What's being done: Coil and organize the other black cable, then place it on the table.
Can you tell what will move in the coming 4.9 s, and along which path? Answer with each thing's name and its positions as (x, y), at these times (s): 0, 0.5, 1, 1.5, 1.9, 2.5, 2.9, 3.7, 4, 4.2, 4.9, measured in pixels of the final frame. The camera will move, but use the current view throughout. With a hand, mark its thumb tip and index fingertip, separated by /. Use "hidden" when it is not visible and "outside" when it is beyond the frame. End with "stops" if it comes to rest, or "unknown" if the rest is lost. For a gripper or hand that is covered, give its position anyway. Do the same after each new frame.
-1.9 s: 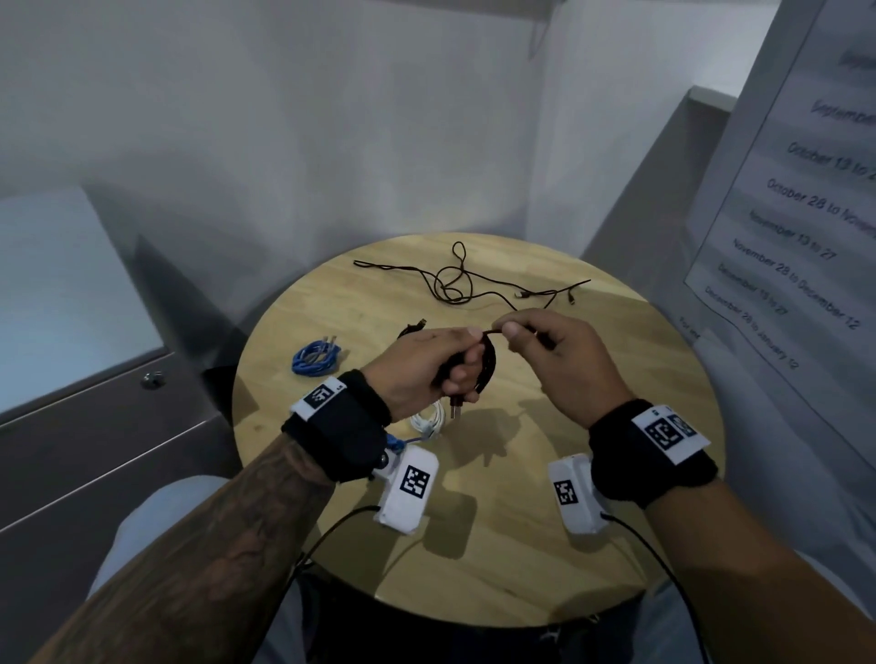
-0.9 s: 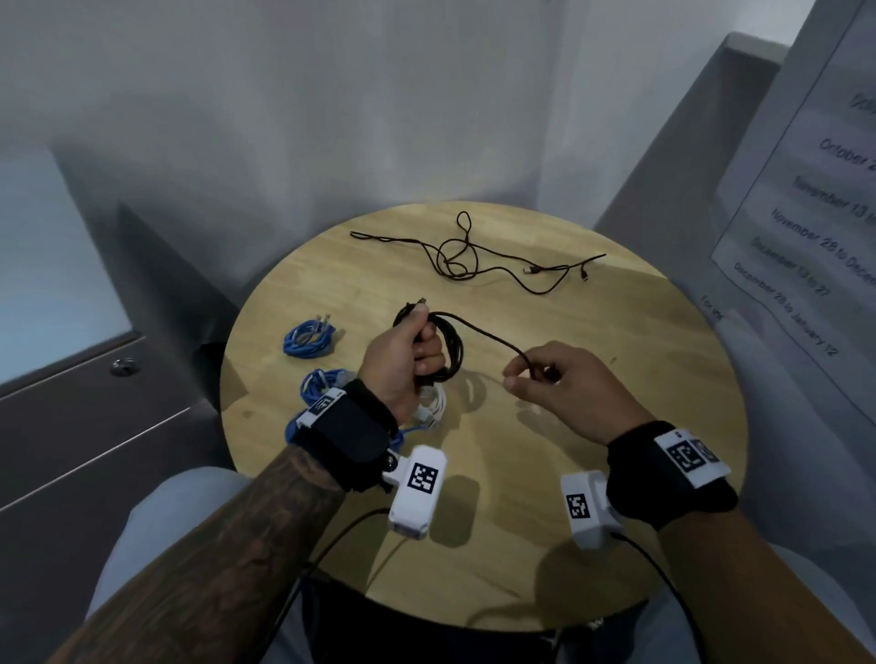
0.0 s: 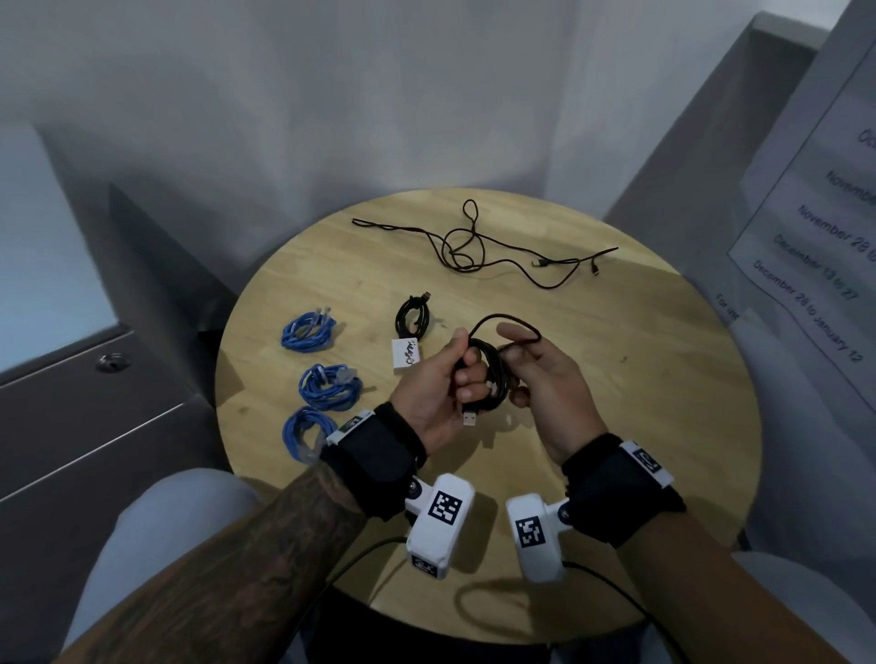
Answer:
black USB cable: (487, 375) (470, 363) (495, 378) (500, 396) (498, 388) (497, 385) (489, 362) (494, 366) (496, 370) (503, 385) (512, 391)
left hand: (460, 329)/(468, 360) (442, 320)/(453, 351) (472, 332)/(477, 366) (518, 366)/(509, 370) (509, 364)/(509, 383) (490, 353)/(505, 369) (479, 332)/(499, 340) (484, 339)/(504, 340) (501, 348)/(504, 345) (509, 365)/(518, 361) (506, 370)/(515, 376)
right hand: (513, 352)/(498, 333) (486, 354)/(479, 368) (513, 334)/(505, 348) (526, 333)/(517, 332) (517, 339)/(508, 333) (598, 303)/(616, 305) (514, 350)/(503, 350) (505, 334)/(507, 336) (510, 338)/(510, 336) (508, 351)/(512, 340) (577, 307)/(567, 313)

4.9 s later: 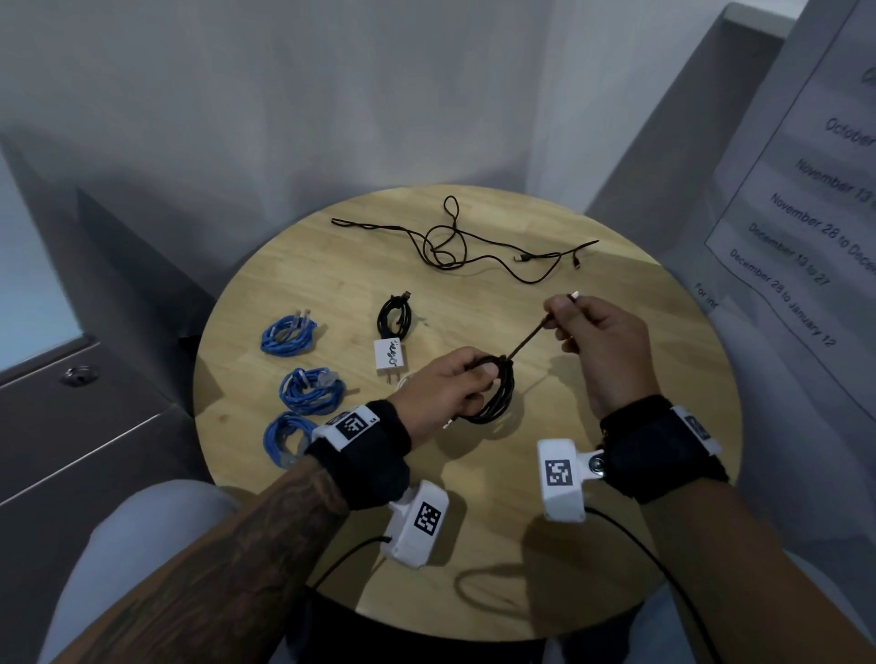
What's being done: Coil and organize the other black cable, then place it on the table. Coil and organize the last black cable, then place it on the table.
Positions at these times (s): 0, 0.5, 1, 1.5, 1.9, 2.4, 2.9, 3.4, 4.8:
black USB cable: (493, 389) (475, 362) (481, 368) (494, 352) (464, 375) (458, 383) stops
long black USB cable: (450, 246) (450, 246) (450, 246) (450, 246) (450, 246) (450, 246) (460, 250) (536, 266) (518, 368)
left hand: (487, 368)/(496, 373) (472, 340)/(479, 335) (472, 348)/(487, 324) (477, 333)/(486, 329) (462, 352)/(459, 349) (519, 251)/(500, 253) (550, 283)/(543, 286) (551, 263)/(559, 261) (493, 292)/(514, 299)
right hand: (555, 302)/(546, 308) (501, 340)/(485, 351) (488, 374)/(475, 376) (532, 339)/(517, 355) (529, 384)/(532, 385) (527, 386)/(536, 384) (565, 340)/(568, 349) (659, 275)/(661, 260) (526, 398)/(535, 432)

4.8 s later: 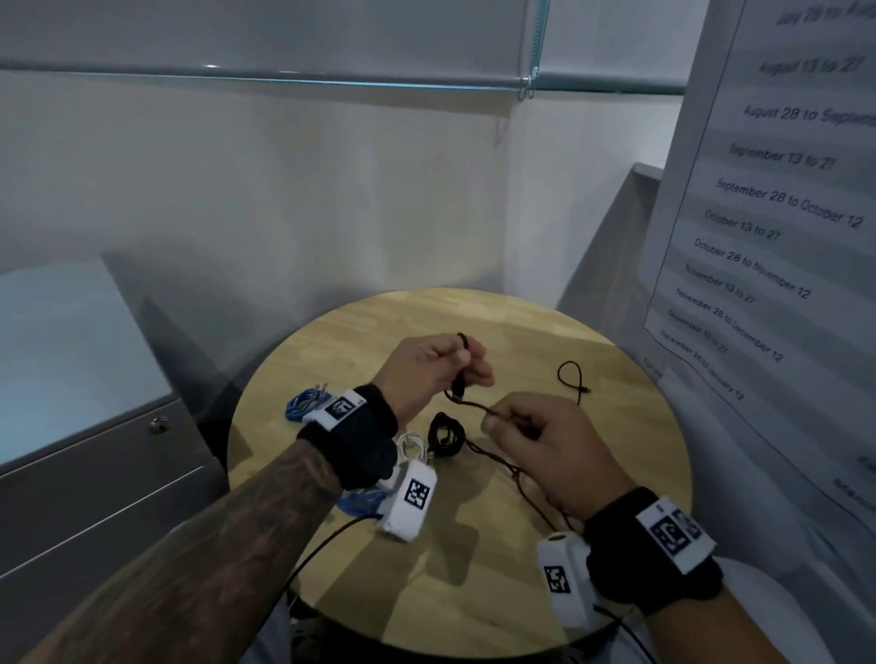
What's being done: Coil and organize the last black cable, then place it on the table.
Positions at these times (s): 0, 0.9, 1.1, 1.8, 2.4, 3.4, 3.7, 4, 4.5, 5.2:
long black USB cable: (490, 415) (474, 434) (481, 404) (468, 425) (496, 386) (486, 394) (477, 357) (459, 396) (483, 392) (510, 422)
left hand: (464, 353)/(478, 357) (440, 338)/(456, 338) (470, 384)/(480, 405) (436, 355)/(456, 354) (434, 399)/(413, 429) (472, 354)/(467, 384) (431, 301)/(448, 300) (452, 332)/(466, 344) (478, 356)/(459, 390) (489, 394)/(483, 422)
right hand: (486, 419)/(493, 442) (467, 439)/(480, 462) (493, 402)/(484, 415) (458, 416)/(475, 459) (557, 351)/(559, 366) (512, 387)/(505, 386) (485, 415)/(478, 403) (467, 435)/(459, 439) (539, 351)/(544, 373) (527, 346)/(515, 391)

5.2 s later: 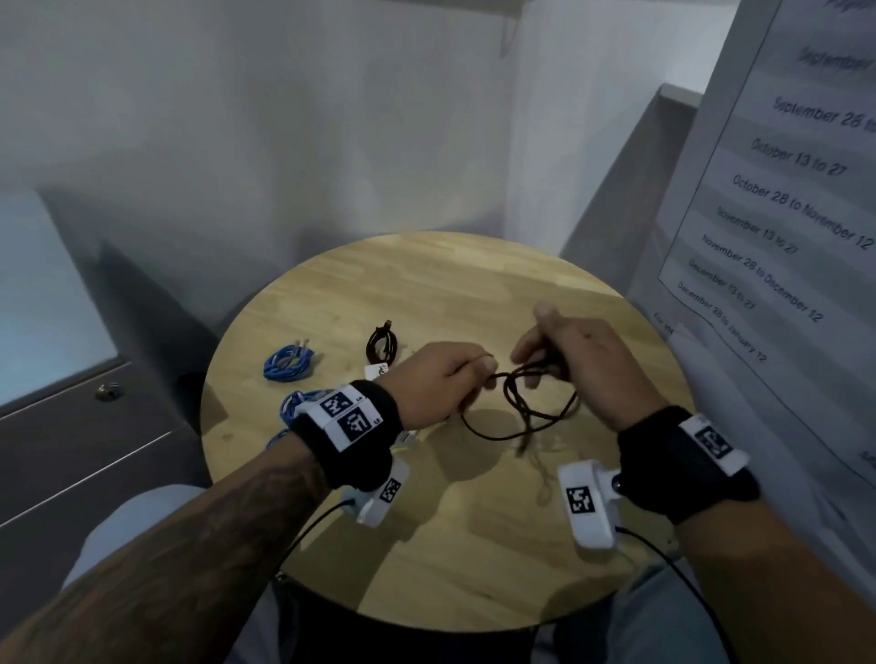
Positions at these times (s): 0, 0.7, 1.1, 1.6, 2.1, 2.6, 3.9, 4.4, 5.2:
long black USB cable: (513, 393) (466, 367) (456, 375) (436, 357) (445, 362) (385, 309) (435, 391) (399, 335) (411, 342)
left hand: (489, 359)/(482, 391) (452, 340)/(419, 375) (450, 323)/(431, 365) (428, 307)/(413, 355) (441, 315)/(423, 363) (350, 276)/(362, 277) (447, 354)/(462, 392) (380, 307)/(408, 308) (391, 313)/(421, 314)
right hand: (537, 304)/(519, 357) (520, 357)/(497, 337) (494, 328)/(455, 332) (454, 383)/(460, 368) (484, 354)/(482, 360) (466, 413)/(480, 437) (465, 357)/(464, 363) (425, 411)/(438, 443) (446, 381)/(437, 404)

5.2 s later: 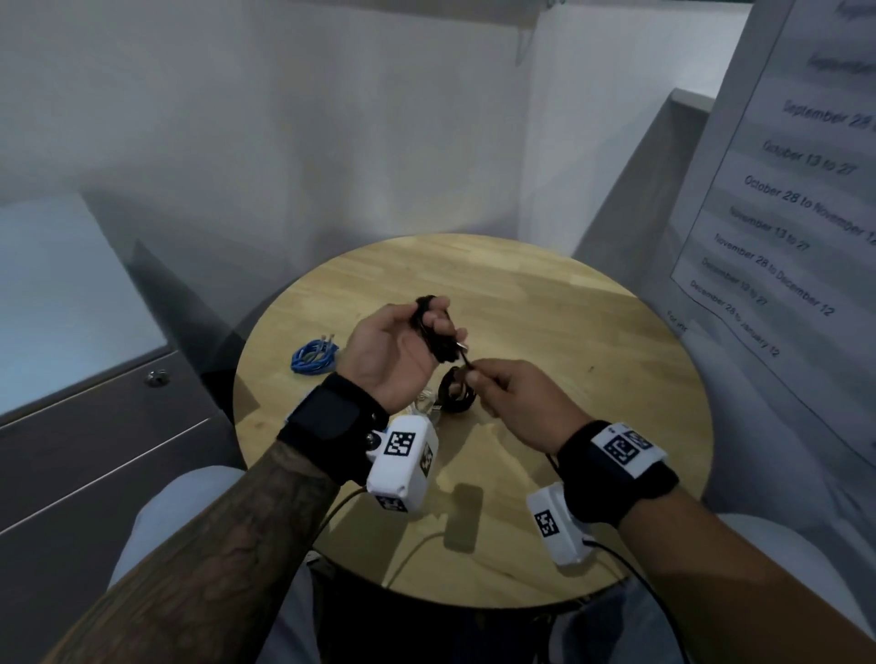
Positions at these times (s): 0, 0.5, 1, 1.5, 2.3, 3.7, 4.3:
long black USB cable: (438, 333) (458, 381) (468, 349) (457, 339) (474, 362) (476, 368) (480, 356)
left hand: (420, 305)/(448, 306) (471, 346)/(477, 380) (453, 318)/(469, 342) (435, 312)/(448, 325) (465, 337)/(482, 350) (466, 344)/(482, 349) (470, 338)/(483, 333)
right hand: (471, 370)/(462, 391) (494, 354)/(491, 369) (479, 356)/(474, 352) (490, 353)/(478, 353) (461, 351)/(482, 324) (539, 326)/(534, 329) (476, 363)/(474, 369)

